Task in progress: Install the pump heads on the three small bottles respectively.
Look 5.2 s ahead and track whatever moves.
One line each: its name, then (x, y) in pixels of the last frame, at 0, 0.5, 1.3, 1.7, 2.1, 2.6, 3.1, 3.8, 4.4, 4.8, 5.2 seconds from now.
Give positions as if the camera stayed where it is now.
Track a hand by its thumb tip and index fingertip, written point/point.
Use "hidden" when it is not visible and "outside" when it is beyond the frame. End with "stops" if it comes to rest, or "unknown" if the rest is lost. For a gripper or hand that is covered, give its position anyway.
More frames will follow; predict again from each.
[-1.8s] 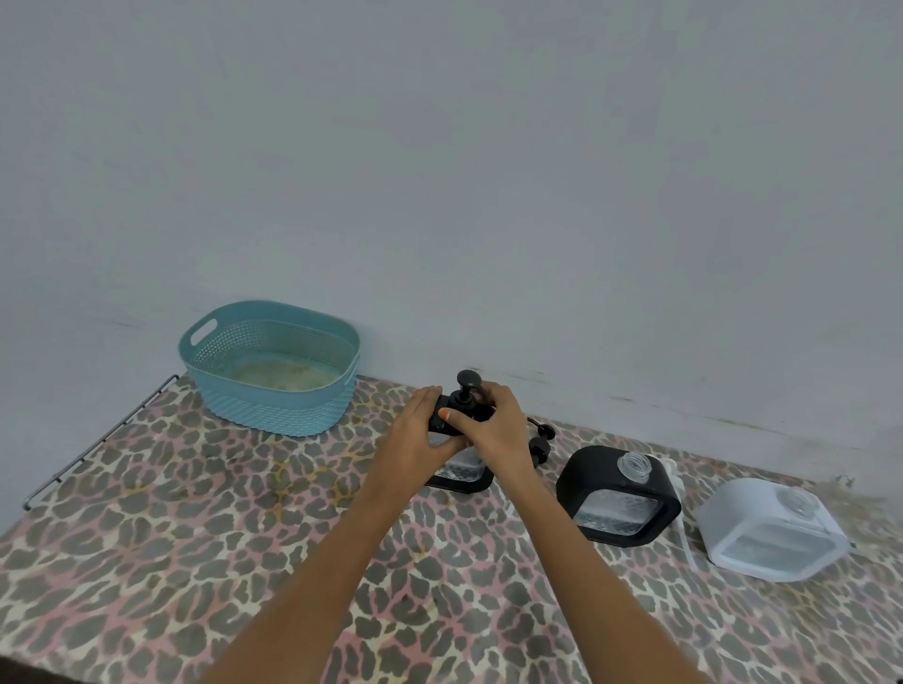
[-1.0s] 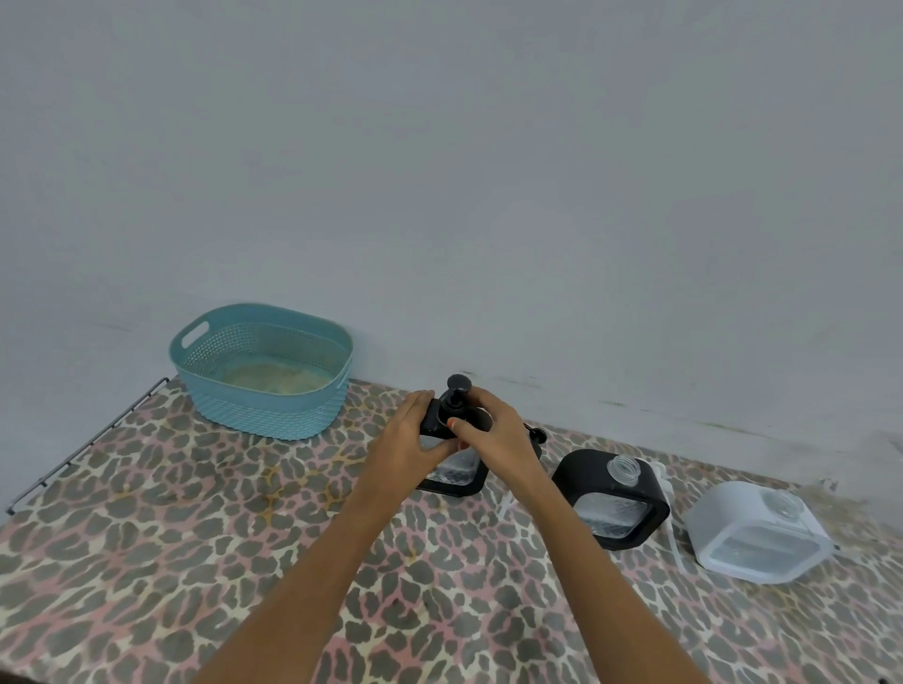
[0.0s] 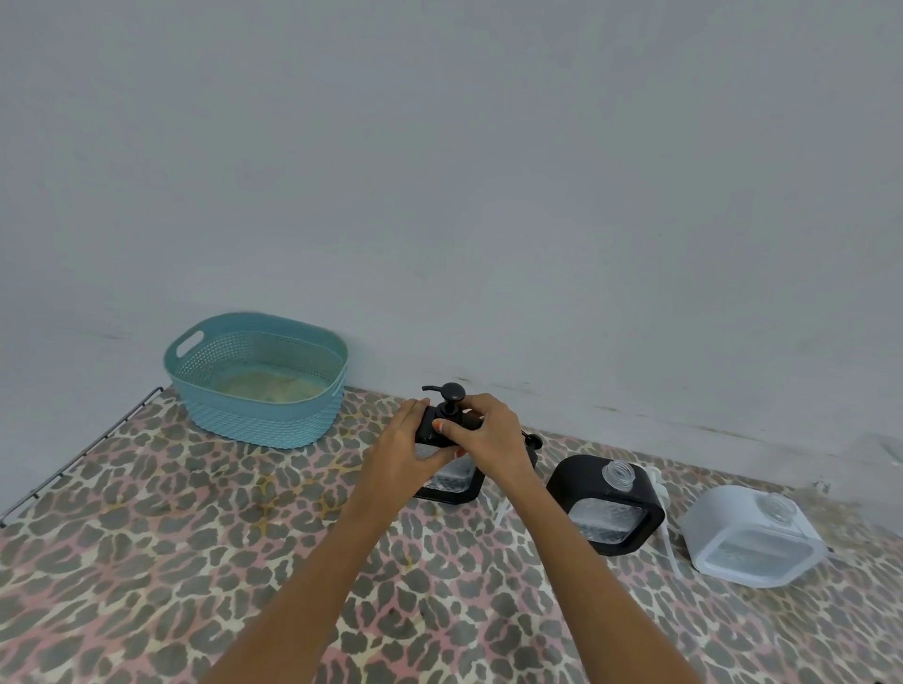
black pump head: (532, 447) (532, 447) (529, 421) (528, 410) (629, 391) (752, 400) (695, 421) (639, 461) stops
left hand: (460, 445)/(438, 410) (463, 444)/(438, 410) (460, 443)/(427, 397) (457, 444)/(420, 394) (485, 441)/(458, 391) (615, 498)/(587, 435) (622, 495)/(590, 444) (621, 494)/(605, 458) stops
right hand: (439, 419)/(447, 403) (434, 419)/(450, 402) (534, 450)/(525, 449) (527, 412)/(529, 418) (612, 380)/(616, 403) (719, 386)/(723, 383) (660, 416)/(671, 401) (607, 468)/(626, 452) (605, 467)/(625, 443) (611, 472)/(621, 446) (623, 479)/(622, 446)

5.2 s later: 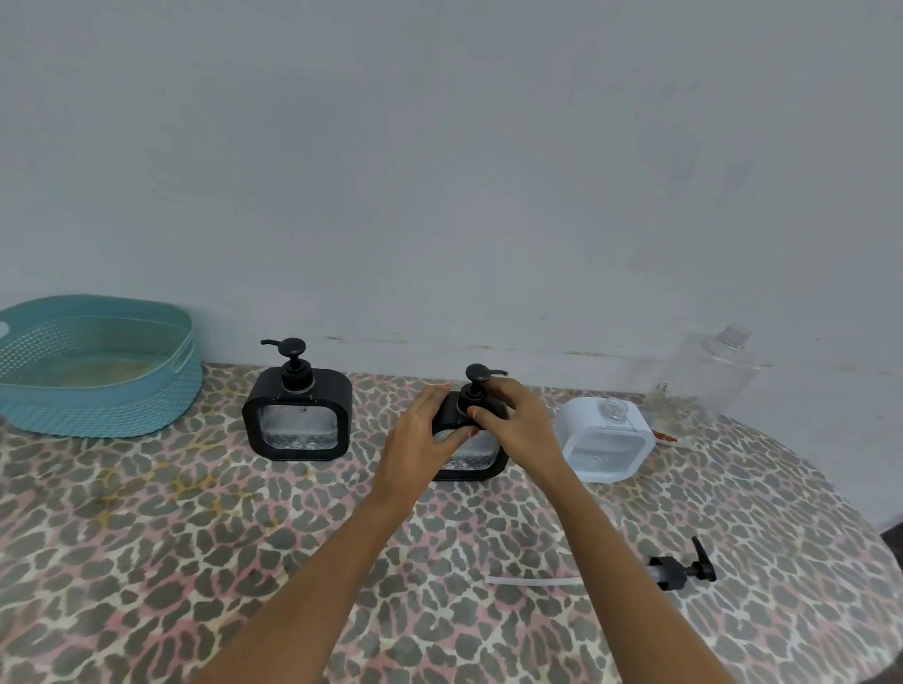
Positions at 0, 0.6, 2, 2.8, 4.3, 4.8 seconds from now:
white pump head: (529, 419) (529, 419) (529, 419) (529, 419) (532, 378) (638, 341)
left hand: (475, 423)/(458, 394) (475, 422)/(459, 391) (475, 422)/(455, 390) (469, 422)/(454, 393) (471, 427)/(449, 388) (502, 409)/(481, 353)
right hand: (474, 406)/(475, 376) (466, 403)/(476, 380) (465, 405)/(469, 385) (449, 396)/(476, 384) (513, 374)/(540, 361) (620, 328)/(643, 327)

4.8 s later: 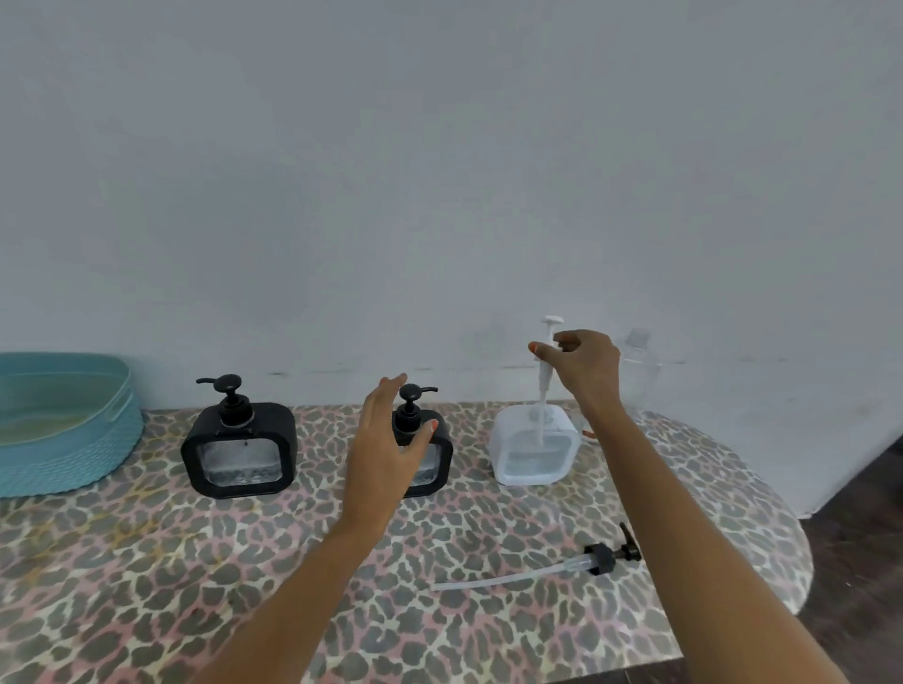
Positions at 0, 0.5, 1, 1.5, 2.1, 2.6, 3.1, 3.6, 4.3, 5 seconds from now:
white pump head: (549, 348) (615, 332) (578, 350) (549, 391) (544, 397) stops
left hand: (431, 421)/(408, 371) (531, 431)/(518, 393) (544, 423)/(528, 394) (546, 427)/(522, 395) stops
right hand: (533, 338)/(556, 336) (604, 325)/(613, 321) (565, 351)/(576, 340) (536, 402)/(545, 392) (545, 417)/(544, 383) (541, 413)/(543, 388) (538, 414)/(541, 390) (541, 415)/(549, 385) (532, 410)/(543, 392) (531, 411)/(539, 398)

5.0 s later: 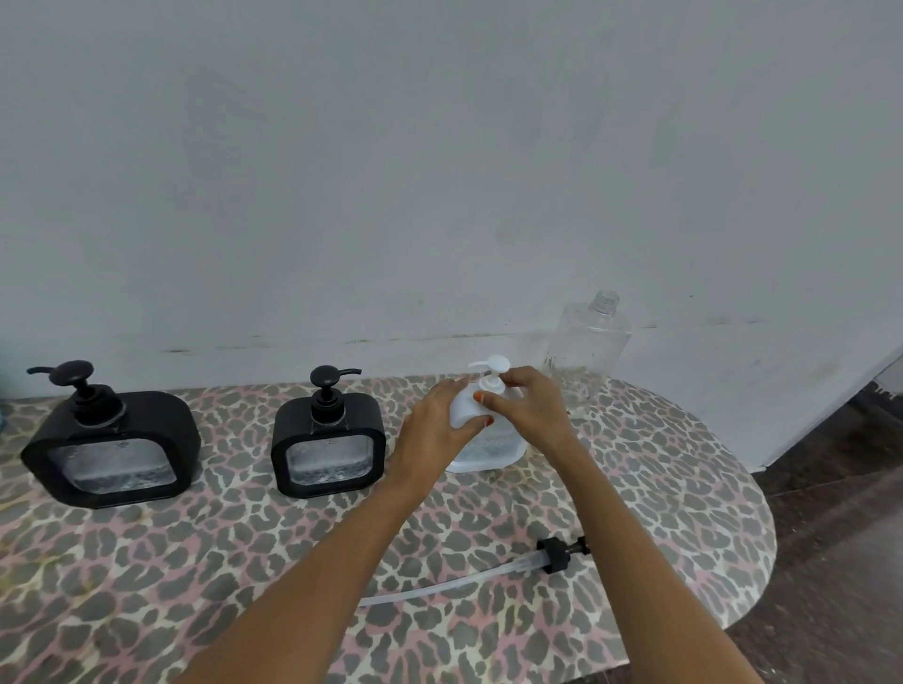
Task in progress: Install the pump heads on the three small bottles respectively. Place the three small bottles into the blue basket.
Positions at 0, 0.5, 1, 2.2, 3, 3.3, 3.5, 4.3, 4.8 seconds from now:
black dispenser bottle: (113, 451) (113, 451) (113, 451) (133, 449) outside outside outside outside outside
black pump head: (88, 391) (88, 391) (88, 391) (120, 384) outside outside outside outside outside
left hand: (491, 412)/(467, 377) (496, 409)/(476, 382) (468, 376)/(450, 323) (68, 448)/(38, 403) outside outside outside outside outside
right hand: (477, 391)/(489, 375) (468, 389)/(482, 386) (503, 349)/(526, 319) (127, 439)/(169, 384) outside outside outside outside outside

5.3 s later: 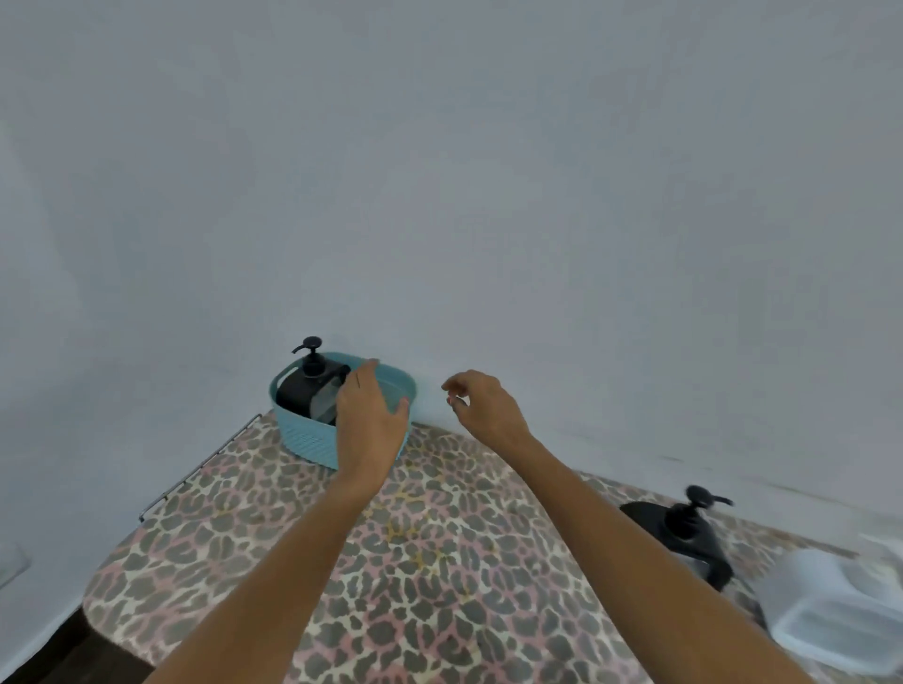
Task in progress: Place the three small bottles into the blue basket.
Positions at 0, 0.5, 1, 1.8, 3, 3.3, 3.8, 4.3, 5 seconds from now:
black dispenser bottle: (680, 544) (680, 544) (670, 563) (640, 516) (363, 376) (360, 386) (352, 400) stops
black pump head: (689, 511) (689, 511) (702, 516) (669, 463) (368, 327) (365, 341) (354, 363) (346, 367) (345, 365)
left hand: (402, 394)/(372, 358) (613, 469)/(592, 439) (680, 560)/(660, 506) (634, 513)/(614, 460) (353, 374)/(332, 348) (358, 387)/(335, 367) (351, 408)/(318, 388) (349, 410)/(313, 382) (473, 401)/(450, 370)
right hand: (453, 392)/(444, 383) (710, 442)/(695, 430) (716, 585)/(713, 528) (682, 514)/(681, 471) (399, 358)/(387, 337) (406, 364)/(392, 359) (382, 385)/(380, 376) (381, 395)/(371, 379) (507, 403)/(497, 384)

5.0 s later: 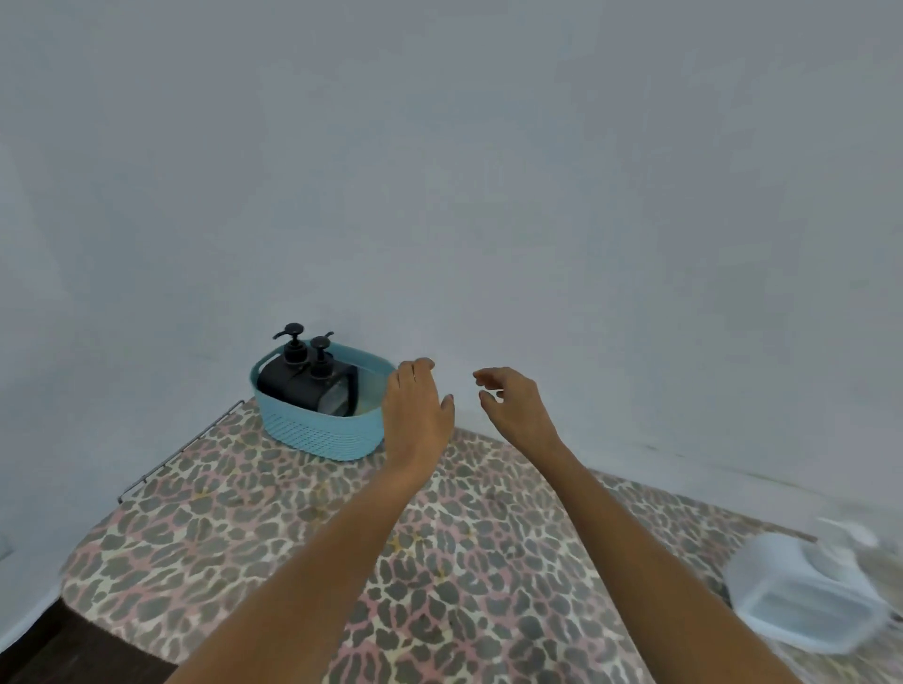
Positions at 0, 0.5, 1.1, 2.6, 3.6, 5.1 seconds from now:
white dispenser bottle: (806, 595) (806, 595) (793, 598) (618, 437) (374, 367) (372, 395)
white pump head: (838, 547) (838, 547) (842, 552) (646, 375) (377, 315) (363, 366)
left hand: (449, 386)/(428, 356) (660, 484)/(640, 447) (815, 595)/(770, 533) (630, 429)/(605, 395) (374, 359)/(342, 339) (361, 395)/(342, 388)
right hand: (484, 389)/(476, 371) (753, 484)/(736, 464) outside (680, 425)/(661, 393) (412, 339)/(402, 327) (390, 379)/(388, 361)

